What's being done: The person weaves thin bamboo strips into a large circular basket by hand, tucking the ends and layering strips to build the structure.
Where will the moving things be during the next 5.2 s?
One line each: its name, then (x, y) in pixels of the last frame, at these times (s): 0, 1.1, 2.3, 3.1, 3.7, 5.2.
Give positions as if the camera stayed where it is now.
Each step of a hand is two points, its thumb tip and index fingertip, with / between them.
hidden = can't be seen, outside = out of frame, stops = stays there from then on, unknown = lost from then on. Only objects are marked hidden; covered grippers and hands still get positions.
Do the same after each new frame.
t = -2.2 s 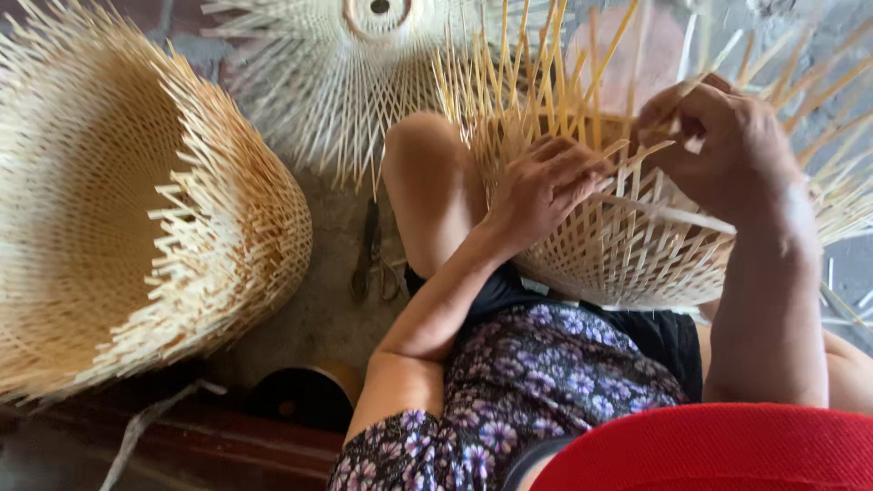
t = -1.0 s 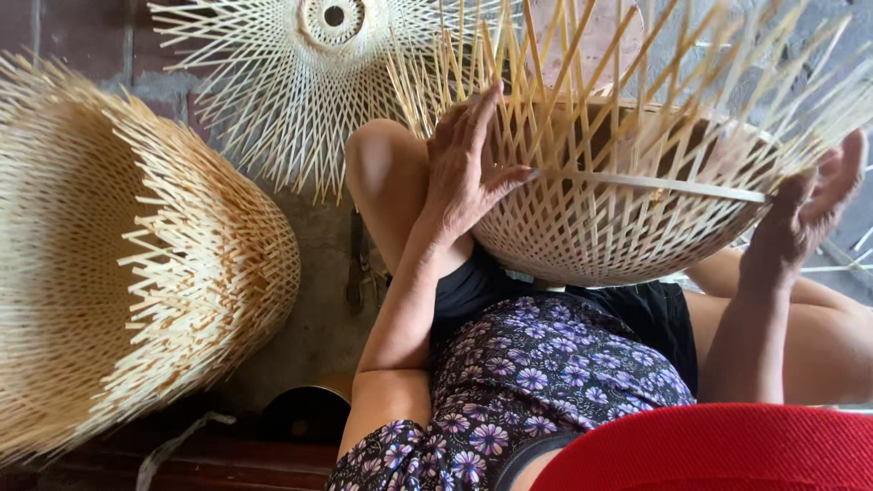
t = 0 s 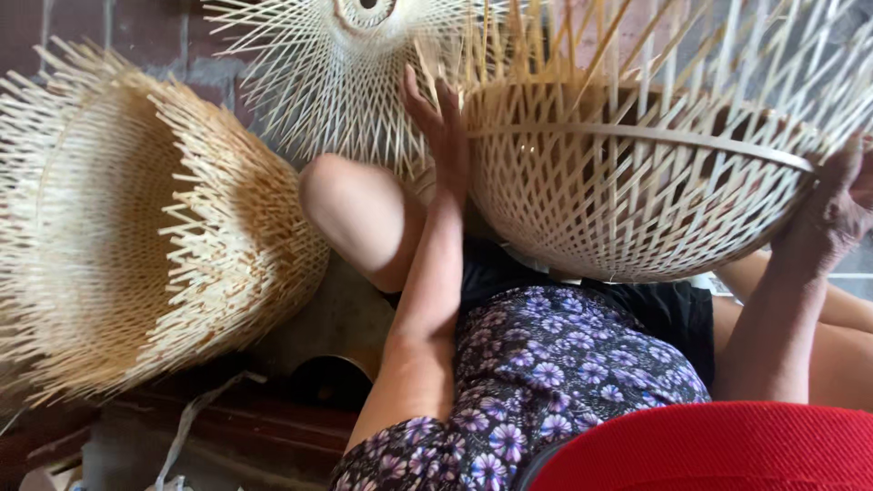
bowl-shaped bamboo basket with a band and loose strip ends: (630, 161) (640, 191) (675, 193) (663, 198) (674, 199) (653, 188)
left hand: (443, 94)/(409, 71) (456, 114)/(465, 118) (686, 176)/(681, 123) (685, 190)/(684, 161) (674, 187)/(681, 159) (648, 143)/(641, 77)
right hand: (847, 161)/(839, 142) (836, 166)/(831, 141) outside (726, 132)/(728, 123) (740, 162)/(740, 144) (740, 90)/(755, 71)

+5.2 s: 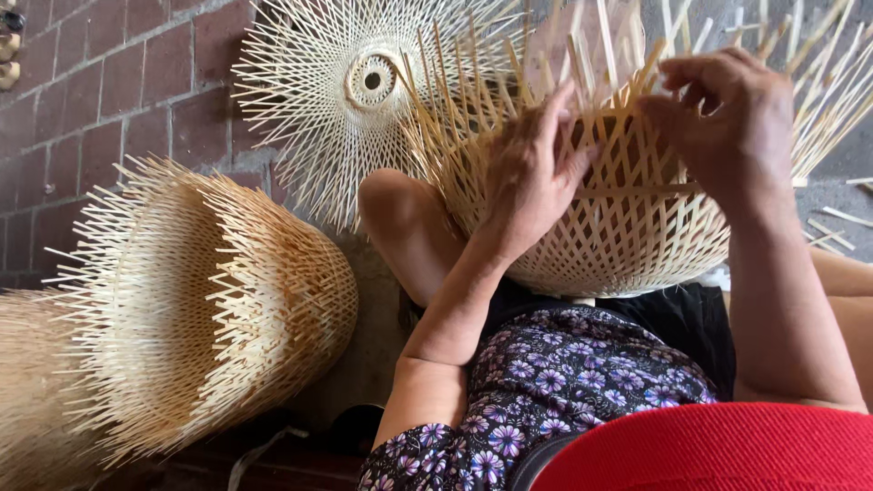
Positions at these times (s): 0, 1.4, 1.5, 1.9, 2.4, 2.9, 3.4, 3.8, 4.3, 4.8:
left hand: (591, 149)/(566, 95) (606, 184)/(594, 170) (605, 184)/(593, 169) (597, 181)/(584, 159) (588, 180)/(585, 159) (594, 178)/(587, 160) (580, 165)/(573, 152) (580, 169)/(572, 153) (589, 172)/(584, 161) (585, 171)/(570, 146)
right hand: (658, 91)/(667, 72) (643, 129)/(638, 107) (618, 128)/(618, 104) (648, 130)/(645, 126) (620, 113)/(629, 94) (587, 120)/(591, 115) (599, 114)/(619, 66) (616, 112)/(618, 93) (573, 144)/(582, 108) (595, 115)/(595, 93)

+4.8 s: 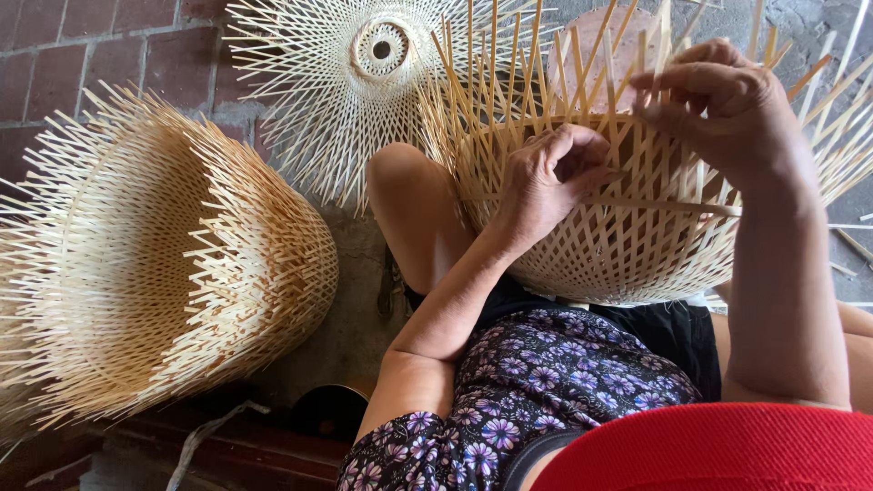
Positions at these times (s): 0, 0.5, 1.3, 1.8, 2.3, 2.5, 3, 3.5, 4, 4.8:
bowl-shaped bamboo basket with a band and loose strip ends: (621, 194) (628, 193) (646, 197) (638, 196) (628, 196) (629, 194) (638, 191) (636, 194) (637, 197) (644, 196)
left hand: (612, 173)/(602, 146) (597, 171)/(597, 154) (642, 223)/(644, 162) (636, 219)/(645, 167) (584, 133)/(564, 106) (597, 148)/(584, 133) (643, 144)/(636, 129) (641, 149)/(638, 144) (639, 175)/(637, 149) (639, 178)/(642, 157)
right hand: (637, 118)/(639, 96) (757, 130)/(791, 88) (693, 155)/(701, 143) (683, 151)/(695, 138) (692, 167)/(705, 162) (677, 154)/(690, 143) (713, 137)/(715, 122) (697, 137)/(710, 119) (676, 96)/(711, 63) (676, 103)/(682, 90)

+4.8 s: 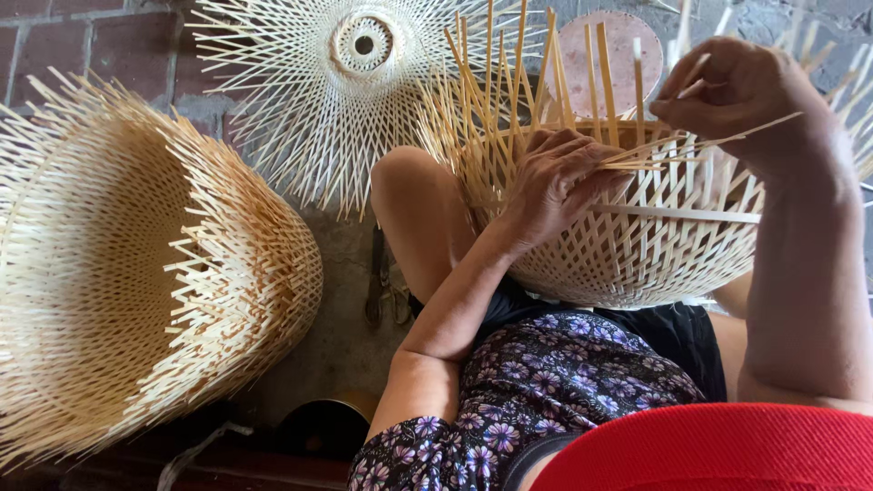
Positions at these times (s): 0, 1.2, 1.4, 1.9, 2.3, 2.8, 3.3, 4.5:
bowl-shaped bamboo basket with a band and loose strip ends: (628, 199) (624, 199) (621, 201) (623, 199) (620, 199) (622, 204) (619, 203) (610, 196)
left hand: (622, 182)/(626, 162) (615, 183)/(615, 166) (612, 181)/(615, 162) (609, 183)/(617, 170) (611, 178)/(592, 157) (592, 186)/(595, 172) (591, 188)/(598, 177) (568, 184)/(553, 172)
right hand: (658, 112)/(662, 99) (622, 116)/(645, 90) (630, 120)/(640, 100) (598, 141)/(612, 110) (639, 141)/(642, 125) (610, 127)/(624, 101) (581, 139)/(589, 116) (598, 126)/(608, 99)

